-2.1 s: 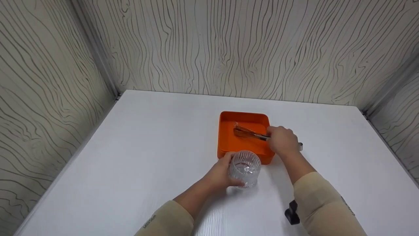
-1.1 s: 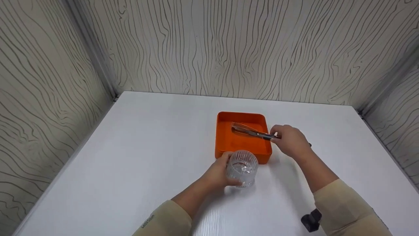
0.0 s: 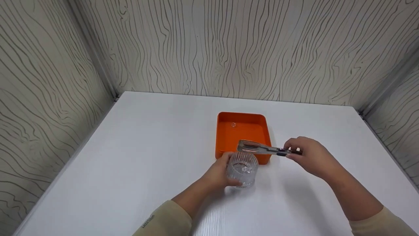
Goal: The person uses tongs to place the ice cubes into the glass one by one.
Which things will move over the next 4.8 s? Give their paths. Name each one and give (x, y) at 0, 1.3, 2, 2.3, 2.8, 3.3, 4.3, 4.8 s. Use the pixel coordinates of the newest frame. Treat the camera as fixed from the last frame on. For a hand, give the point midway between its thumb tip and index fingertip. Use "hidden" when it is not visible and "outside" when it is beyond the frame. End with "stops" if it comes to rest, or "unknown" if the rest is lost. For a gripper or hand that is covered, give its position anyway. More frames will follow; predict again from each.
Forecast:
metal tongs: (273, 151) (278, 157) (274, 147) (273, 139) (265, 133) (260, 132) (256, 132) (256, 132)
right hand: (291, 161) (295, 166) (291, 158) (289, 151) (277, 143) (270, 140) (265, 138) (265, 138)

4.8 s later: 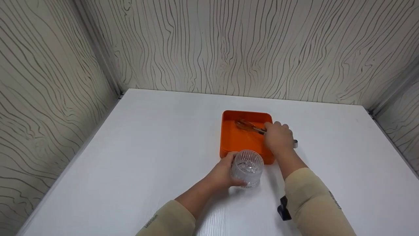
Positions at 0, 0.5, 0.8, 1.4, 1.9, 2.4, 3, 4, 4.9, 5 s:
metal tongs: (261, 131) (263, 132) (265, 132) (268, 132) (274, 134) (280, 139) (289, 154) (287, 162) (295, 142) (296, 139)
clear ice cube: (238, 123) (238, 123) (239, 123) (239, 124) (242, 124) (246, 129) (253, 145) hidden hidden hidden
right hand: (271, 137) (273, 139) (274, 139) (278, 140) (285, 143) (296, 151) (308, 166) (305, 174) (312, 157) (312, 154)

